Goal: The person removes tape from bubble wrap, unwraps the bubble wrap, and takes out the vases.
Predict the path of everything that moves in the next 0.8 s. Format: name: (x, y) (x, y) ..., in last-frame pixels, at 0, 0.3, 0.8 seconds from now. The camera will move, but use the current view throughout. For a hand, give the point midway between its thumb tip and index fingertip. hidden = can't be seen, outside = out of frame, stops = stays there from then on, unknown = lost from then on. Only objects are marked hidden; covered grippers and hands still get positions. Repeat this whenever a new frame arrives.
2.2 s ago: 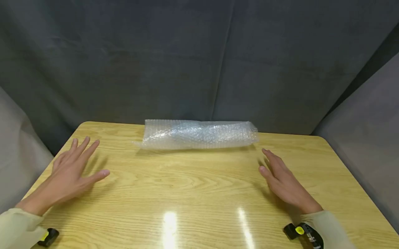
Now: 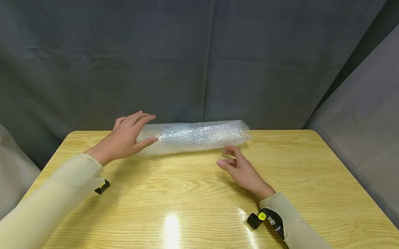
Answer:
left hand: (163, 128) (172, 125) (183, 121)

